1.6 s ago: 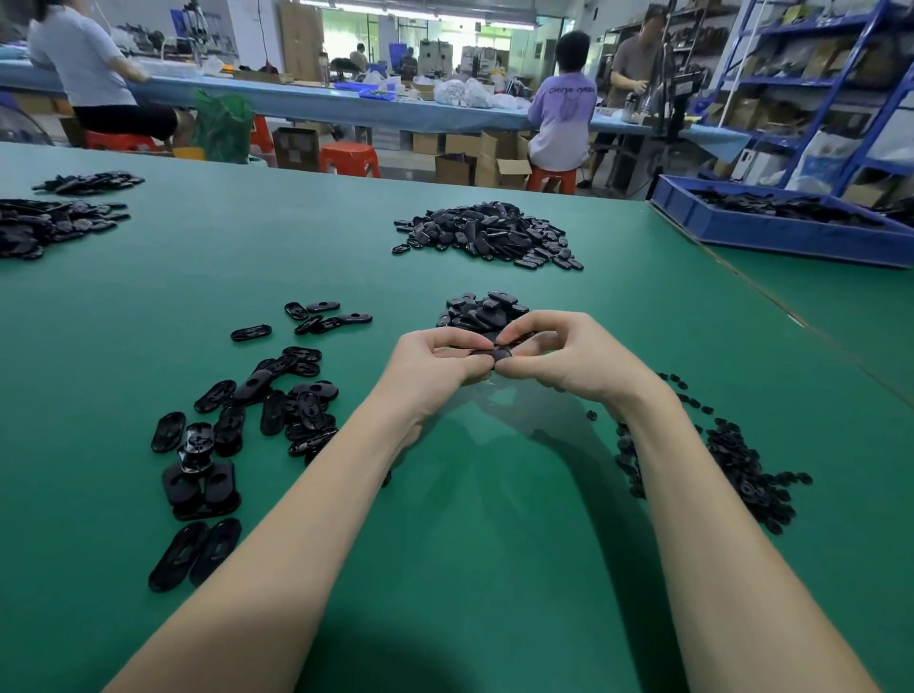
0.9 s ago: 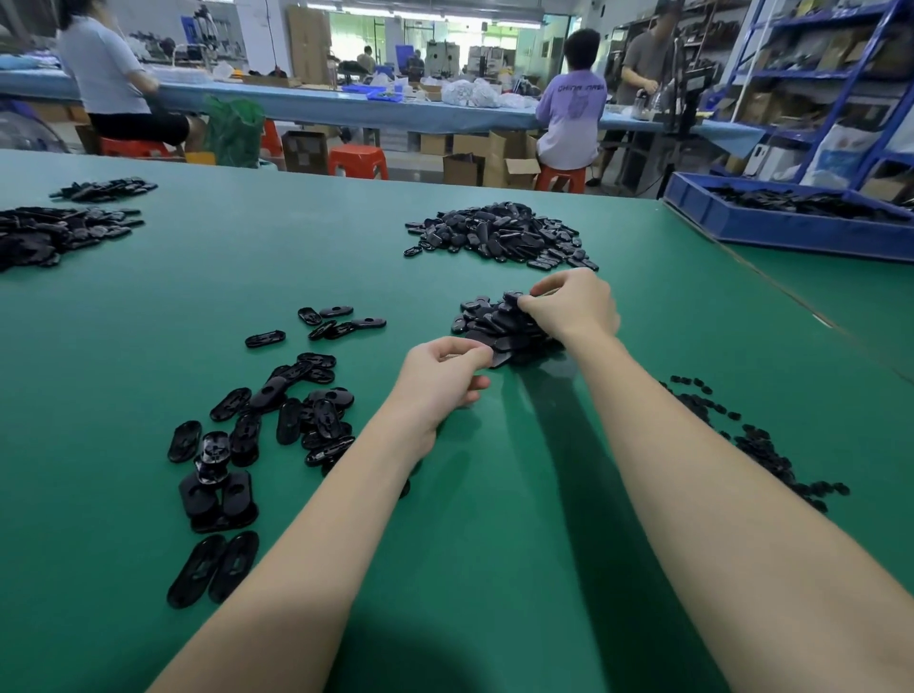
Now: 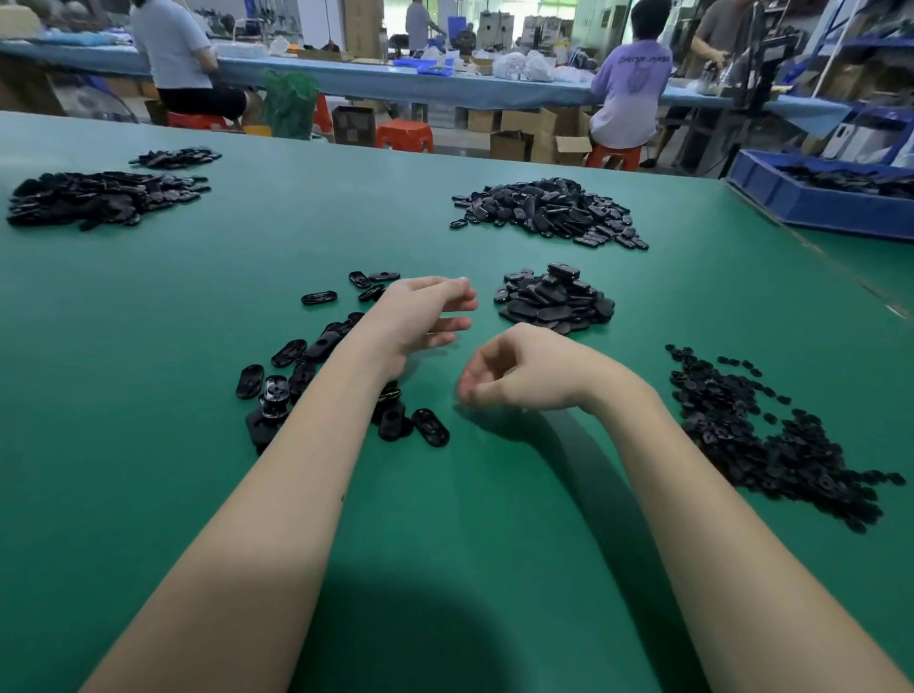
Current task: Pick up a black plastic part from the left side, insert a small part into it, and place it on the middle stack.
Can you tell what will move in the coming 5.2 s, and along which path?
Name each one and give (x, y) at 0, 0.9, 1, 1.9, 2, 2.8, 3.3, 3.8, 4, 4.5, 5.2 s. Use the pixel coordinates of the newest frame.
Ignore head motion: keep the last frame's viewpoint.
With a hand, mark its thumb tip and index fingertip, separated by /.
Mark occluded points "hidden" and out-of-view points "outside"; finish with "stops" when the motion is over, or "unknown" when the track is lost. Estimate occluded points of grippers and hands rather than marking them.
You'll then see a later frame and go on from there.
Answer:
black oval plastic part: (430, 426) (479, 394) (489, 375) (569, 335) (568, 335) (553, 323) (565, 321) (566, 318) (564, 321) (554, 333) (547, 336)
small black round insert: hidden hidden hidden hidden hidden (596, 315) (574, 320) hidden hidden hidden hidden
left hand: (466, 280)/(474, 295) (489, 296)/(499, 307) (496, 298)/(505, 309) (544, 343)/(560, 324) (544, 345)/(560, 324) (556, 341)/(535, 322) (551, 328)/(555, 309) (555, 334)/(552, 309) (553, 337)/(545, 314) (550, 351)/(546, 330) (545, 351)/(541, 335)
right hand: (462, 397)/(462, 395) (484, 388)/(495, 394) (499, 374)/(504, 389) (648, 394)/(651, 389) (659, 393)/(653, 386) (593, 327)/(595, 321) (570, 328)/(570, 326) (568, 324)/(573, 319) (562, 324)/(570, 327) (560, 340)/(562, 338) (556, 345)/(563, 345)

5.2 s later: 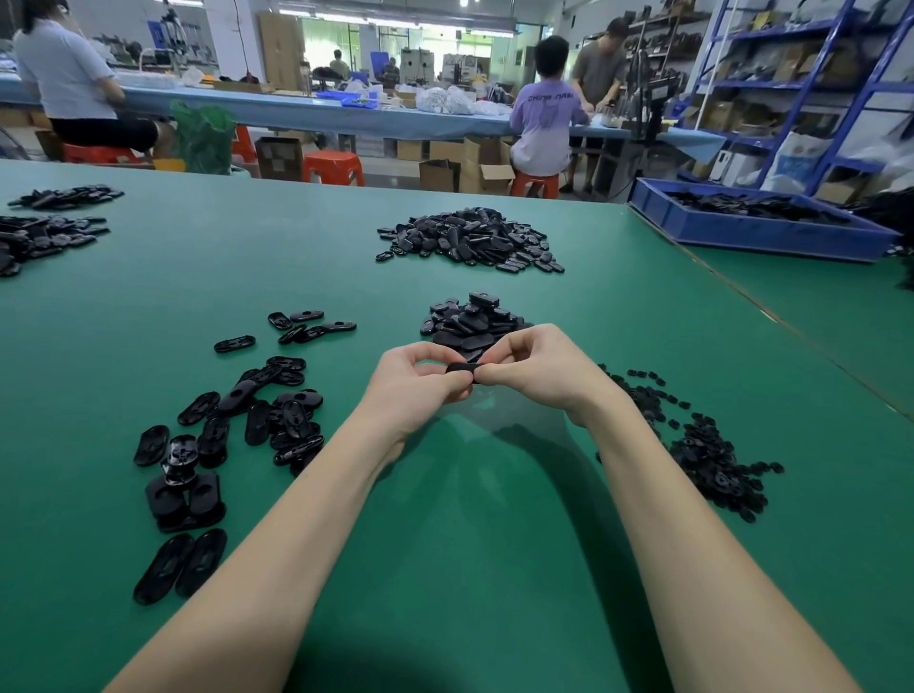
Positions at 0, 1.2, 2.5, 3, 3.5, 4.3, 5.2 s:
black oval plastic part: (464, 369) (484, 286) (481, 300) stops
black oval plastic part: (301, 400) (301, 400) (301, 400) (296, 397) (376, 339) (504, 389) (511, 393)
left hand: (467, 381)/(462, 367) (461, 358)/(463, 362) unknown
right hand: (476, 374)/(483, 374) (486, 283)/(492, 281) (307, 395)/(319, 386) (309, 394)/(312, 385) (384, 327)/(382, 326) (518, 382)/(525, 384) (593, 423)/(593, 410)

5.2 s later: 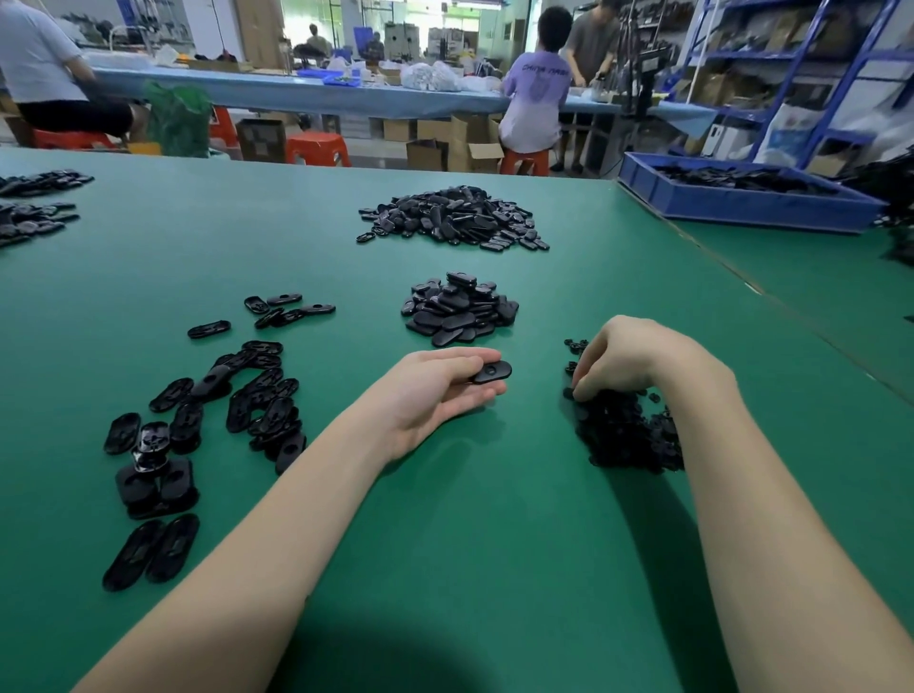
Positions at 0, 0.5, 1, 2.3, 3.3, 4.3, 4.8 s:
black oval plastic part: (490, 372) (488, 370) (479, 352) (481, 350) (476, 355) (458, 344) (468, 288)
small black round insert: (570, 393) (546, 368) (499, 347) hidden hidden hidden hidden
left hand: (477, 367)/(499, 360) (475, 370)/(495, 358) (464, 369)/(484, 339) (468, 348)/(484, 341) (471, 362)/(476, 349) (456, 356)/(449, 344) (444, 339)/(443, 338)
right hand: (573, 399)/(573, 386) (552, 362)/(548, 367) (507, 352)/(504, 353) (487, 345)/(497, 328) (482, 356)/(490, 355) (463, 351)/(468, 338) (461, 284)/(468, 282)

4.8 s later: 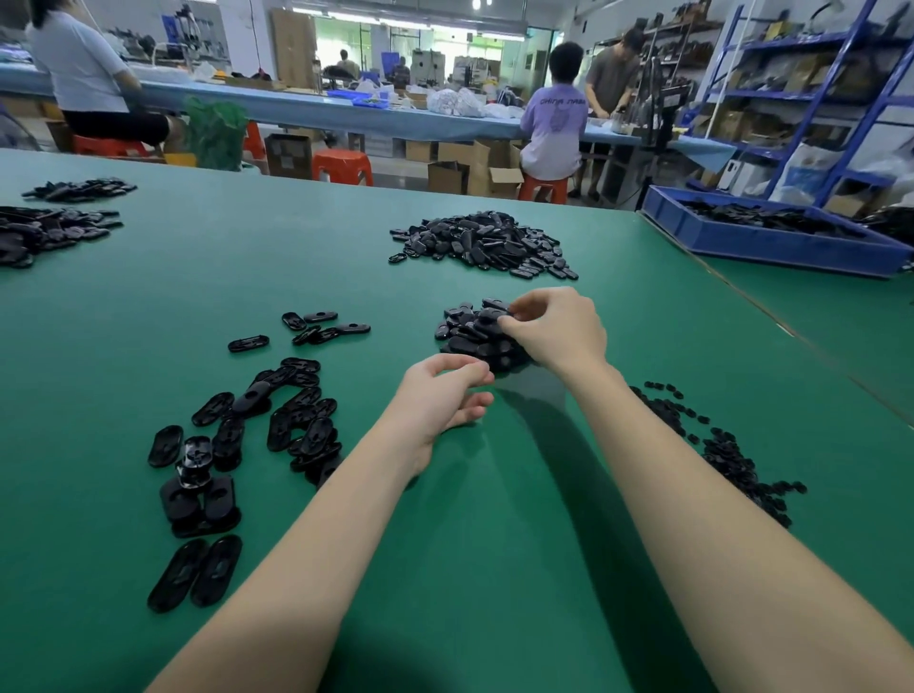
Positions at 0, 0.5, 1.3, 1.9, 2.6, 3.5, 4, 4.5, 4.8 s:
black oval plastic part: (253, 396) (253, 396) hidden hidden (424, 343) (534, 401) (528, 398) (525, 379) (524, 378)
small black round insert: hidden hidden hidden hidden hidden (601, 427) (586, 401) (542, 376) hidden
left hand: (485, 369)/(483, 367) (481, 362)/(483, 364) (293, 367)/(290, 352) (309, 374)/(335, 361) (432, 336)/(423, 336) (516, 414)/(527, 395) (510, 412)/(522, 392) (509, 393)/(510, 372) (511, 386)/(512, 369)
right hand: (501, 314)/(507, 312) (493, 314)/(498, 317) (403, 391)/(404, 388) (402, 397)/(400, 396) (444, 336)/(437, 342) (601, 426)/(609, 420) (586, 400)/(589, 400) (544, 377)/(545, 377) (531, 378)/(535, 376)

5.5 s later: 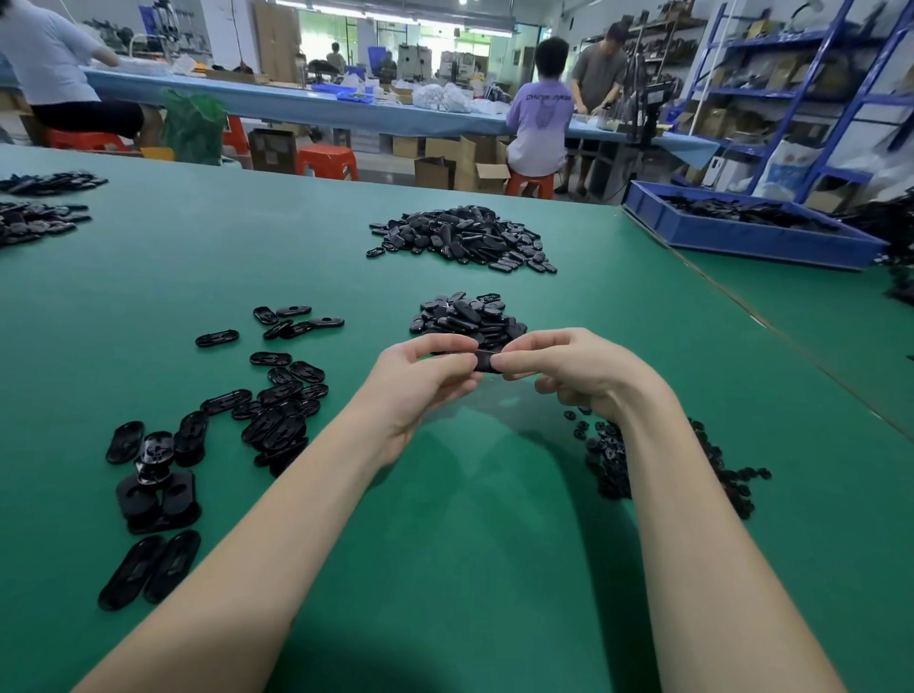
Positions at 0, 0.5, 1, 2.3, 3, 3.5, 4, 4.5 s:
black oval plastic part: hidden hidden hidden hidden hidden (333, 350) (466, 364) (495, 377)
left hand: (474, 364)/(476, 350) (475, 380)/(479, 364) (469, 378)/(471, 364) (475, 368)/(477, 371) (281, 379)/(291, 373) (331, 342)/(337, 343) (460, 354)/(468, 347) (485, 391)/(490, 372)
right hand: (487, 359)/(500, 363) (479, 375)/(483, 373) (475, 373)/(486, 376) (470, 339)/(466, 343) (388, 391)/(389, 393) (398, 369)/(391, 374) (479, 340)/(477, 345) (562, 403)/(559, 401)

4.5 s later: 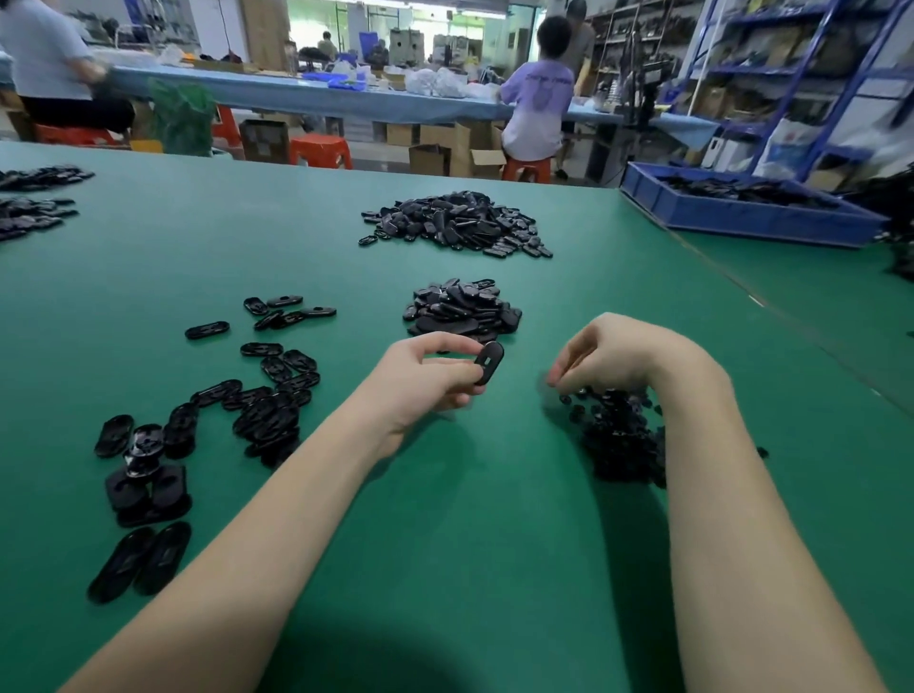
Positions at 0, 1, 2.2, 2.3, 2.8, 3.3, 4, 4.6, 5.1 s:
black oval plastic part: (487, 361) (466, 362) (482, 373) (481, 372) (477, 364) (468, 359) (454, 349) (453, 324) (470, 288)
small black round insert: hidden hidden (541, 365) (513, 349) (484, 357) hidden hidden hidden hidden
left hand: (477, 376)/(482, 357) (460, 372)/(463, 357) (492, 377)/(480, 367) (492, 379)/(479, 366) (465, 383)/(479, 358) (457, 371)/(471, 354) (459, 359)/(457, 345) (439, 344)/(433, 336) (475, 385)/(476, 390)
right hand: (557, 386)/(553, 385) (518, 368)/(508, 373) (539, 374)/(543, 369) (513, 360)/(517, 355) (489, 363)/(487, 360) (472, 355)/(486, 355) (468, 355)/(476, 353) (467, 330)/(468, 321) (470, 281)/(482, 279)

